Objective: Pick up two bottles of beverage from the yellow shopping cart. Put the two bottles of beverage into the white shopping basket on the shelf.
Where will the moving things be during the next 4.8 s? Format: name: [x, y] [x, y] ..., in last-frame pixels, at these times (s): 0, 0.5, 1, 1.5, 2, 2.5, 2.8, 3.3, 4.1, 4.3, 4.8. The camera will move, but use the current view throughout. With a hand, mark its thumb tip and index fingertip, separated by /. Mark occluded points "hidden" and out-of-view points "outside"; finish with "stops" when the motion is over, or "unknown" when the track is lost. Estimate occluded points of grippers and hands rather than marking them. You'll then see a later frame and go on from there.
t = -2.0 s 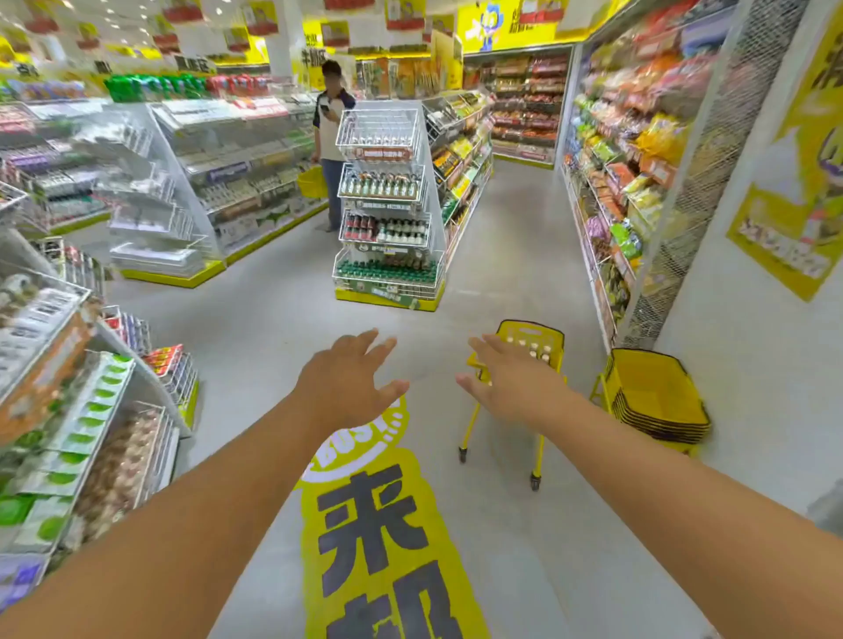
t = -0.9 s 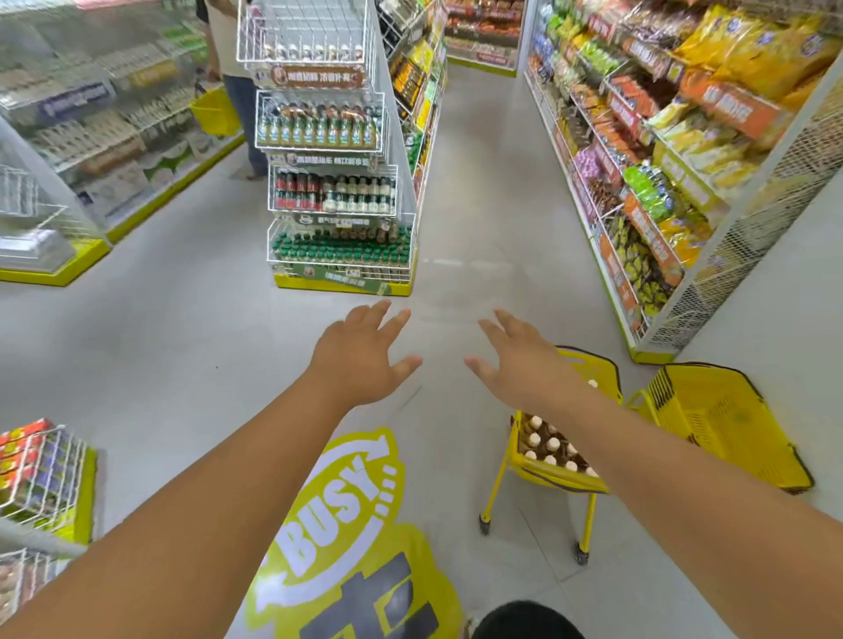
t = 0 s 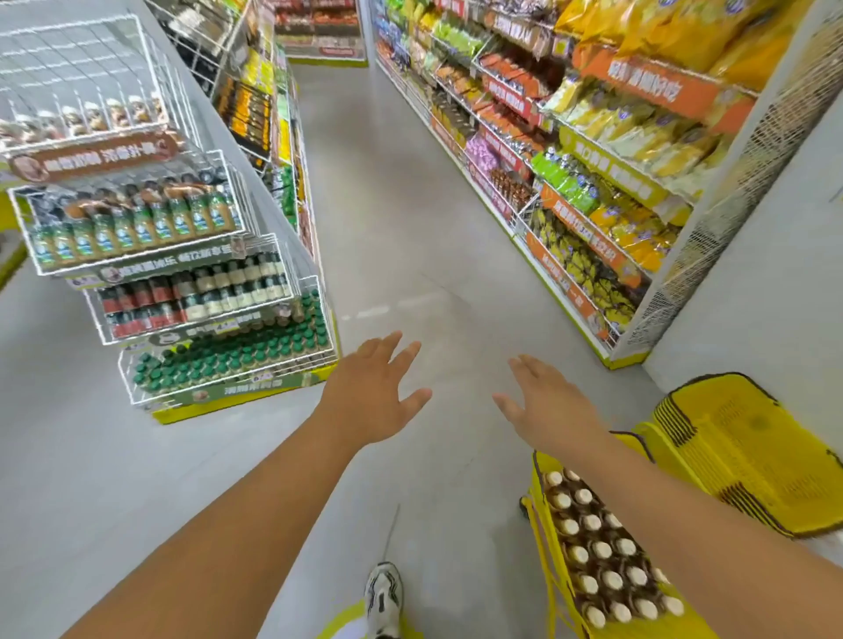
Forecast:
Nescafe coffee bottle: hidden [598, 480] [598, 480] [598, 480] [598, 480] [593, 479] [595, 478] [614, 468] [775, 342] [804, 279] [750, 173]
Nescafe coffee bottle: hidden [608, 503] [608, 503] [608, 503] [608, 503] [604, 502] [603, 504] [625, 503] [813, 402] outside outside
left hand: [427, 382]/[416, 332] [516, 343]/[533, 310] [631, 381]/[657, 358] [641, 435]/[661, 424] [622, 473]/[637, 462] [613, 478]/[622, 467] [614, 477]/[622, 474] [636, 464]/[641, 455] [803, 310]/[822, 294] [826, 243]/outside [786, 128]/[806, 100]
right hand: [498, 390]/[513, 354] [588, 393]/[625, 378] [676, 440]/[714, 440] [646, 463]/[673, 475] [628, 485]/[638, 500] [619, 488]/[629, 495] [614, 489]/[622, 489] [634, 479]/[649, 484] [819, 349]/outside outside outside

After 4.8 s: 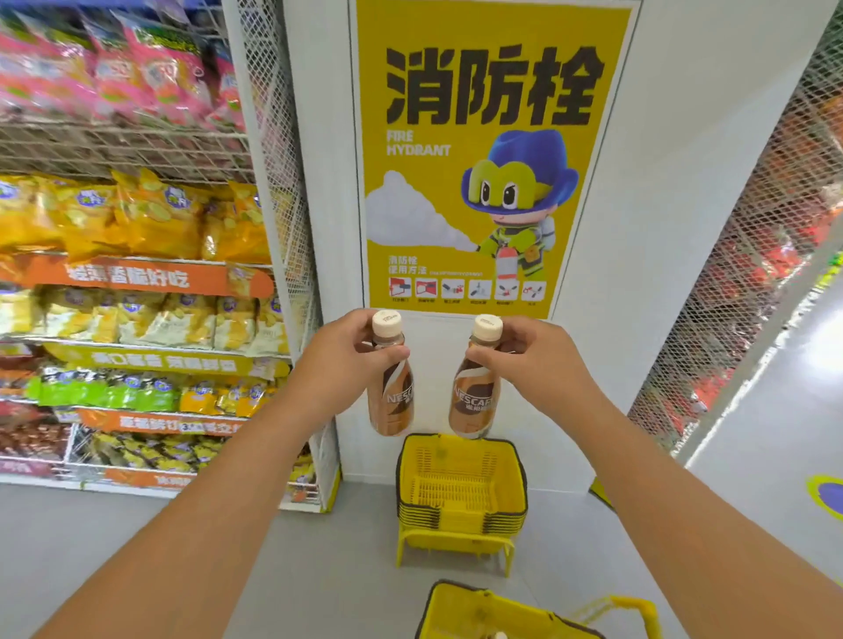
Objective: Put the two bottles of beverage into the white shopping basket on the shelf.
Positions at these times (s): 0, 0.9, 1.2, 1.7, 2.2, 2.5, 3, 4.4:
Nescafe coffee bottle: [477, 378] outside hidden hidden hidden hidden hidden hidden

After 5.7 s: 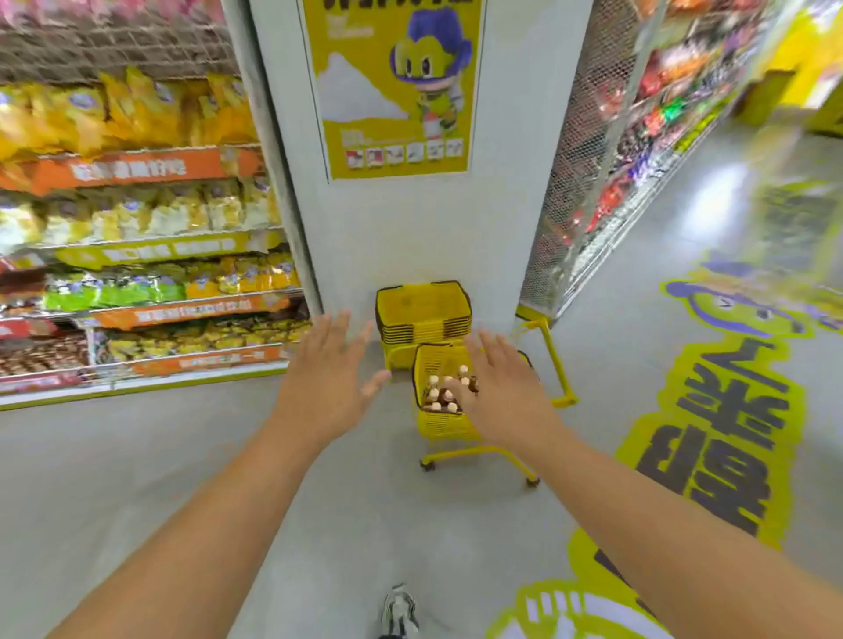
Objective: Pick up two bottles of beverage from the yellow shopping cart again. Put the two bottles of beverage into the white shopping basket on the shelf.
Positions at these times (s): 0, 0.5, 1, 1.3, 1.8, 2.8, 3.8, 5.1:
Nescafe coffee bottle: hidden [466, 372] [466, 372] [466, 372] [466, 372] [465, 382] [464, 276] [349, 245]
Nescafe coffee bottle: hidden [481, 374] [481, 374] [481, 374] [481, 374] [479, 379] [491, 274] [404, 206]
left hand: [391, 364]/[372, 317] [443, 286]/[436, 252] [475, 278]/[467, 255] [488, 288]/[477, 272] [475, 344]/[465, 334] [470, 381]/[466, 375] [471, 272]/[463, 261] [354, 211]/[325, 199]
right hand: [455, 376]/[475, 333] [480, 302]/[501, 276] [502, 281]/[514, 264] [508, 296]/[514, 283] [490, 345]/[494, 337] [477, 380]/[480, 375] [488, 274]/[490, 266] [388, 193]/[378, 183]

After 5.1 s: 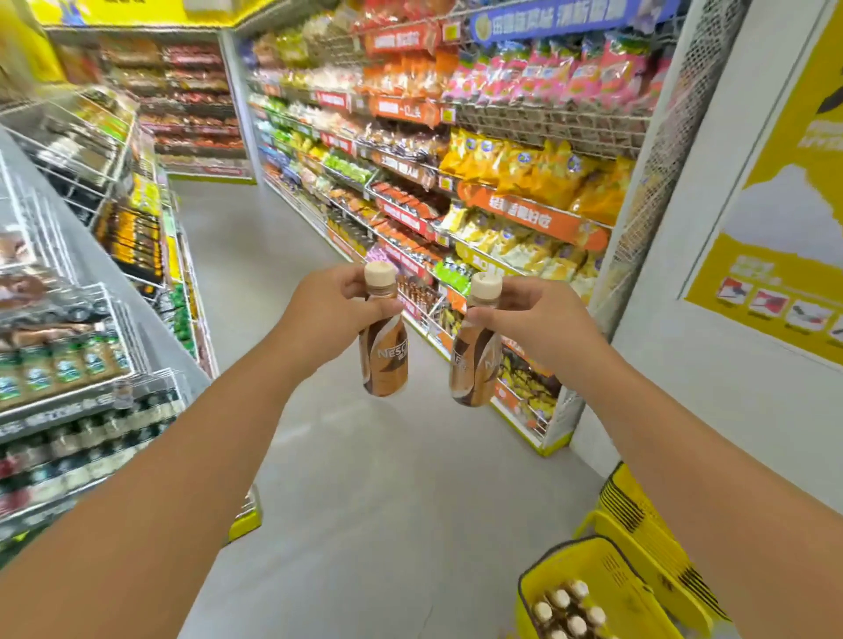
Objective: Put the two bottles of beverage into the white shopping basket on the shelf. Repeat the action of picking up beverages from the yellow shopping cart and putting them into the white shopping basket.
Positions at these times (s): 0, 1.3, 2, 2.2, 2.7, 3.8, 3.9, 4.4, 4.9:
Nescafe coffee bottle: [383, 332] outside outside outside outside outside outside outside hidden
Nescafe coffee bottle: [477, 340] outside outside outside outside outside outside outside hidden
left hand: [403, 307]/[394, 282] outside outside outside outside outside outside outside [177, 339]/[192, 294]
right hand: [467, 315]/[471, 300] outside outside outside outside outside outside outside/[35, 250] [203, 348]/[247, 316]

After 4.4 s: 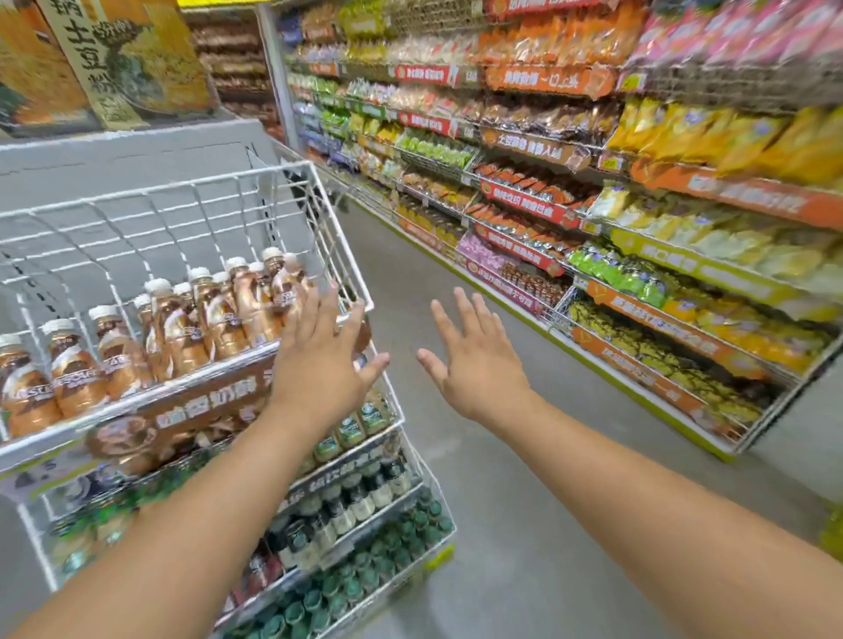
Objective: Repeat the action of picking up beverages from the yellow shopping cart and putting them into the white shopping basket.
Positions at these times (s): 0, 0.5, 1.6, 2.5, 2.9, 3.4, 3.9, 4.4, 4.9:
left hand: [388, 350]/[360, 295] [754, 431]/[723, 360] outside outside outside outside outside outside outside
right hand: [421, 346]/[438, 297] [801, 445]/[835, 392] outside outside outside outside outside outside outside

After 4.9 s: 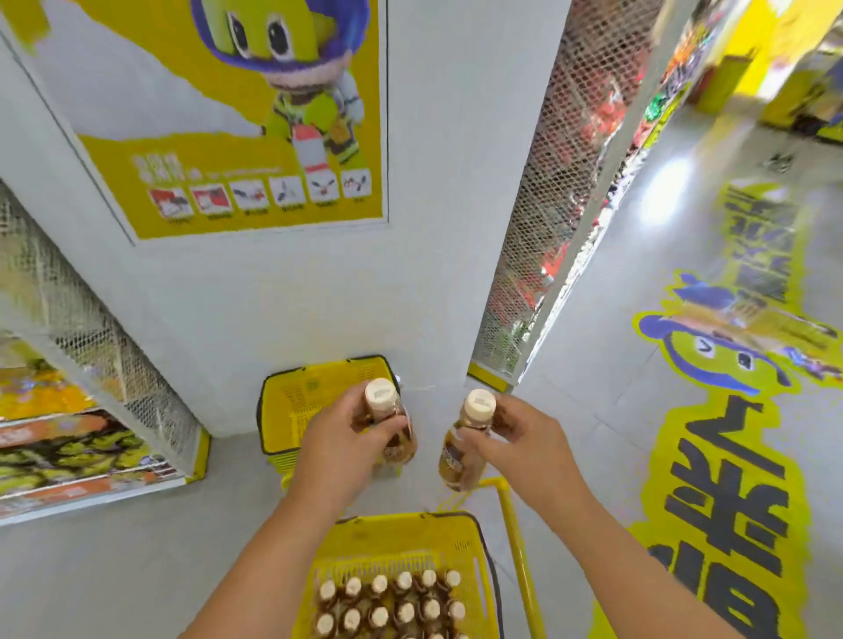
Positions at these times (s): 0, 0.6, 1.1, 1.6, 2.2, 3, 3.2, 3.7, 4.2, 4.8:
Nescafe coffee bottle: [390, 424] [326, 445] hidden hidden hidden hidden hidden hidden hidden hidden
Nescafe coffee bottle: [466, 441] [501, 412] hidden hidden hidden hidden hidden hidden hidden hidden
left hand: [404, 421]/[394, 385] [325, 408]/[283, 362] unknown
right hand: [459, 437]/[466, 405] [461, 386]/[453, 347] unknown

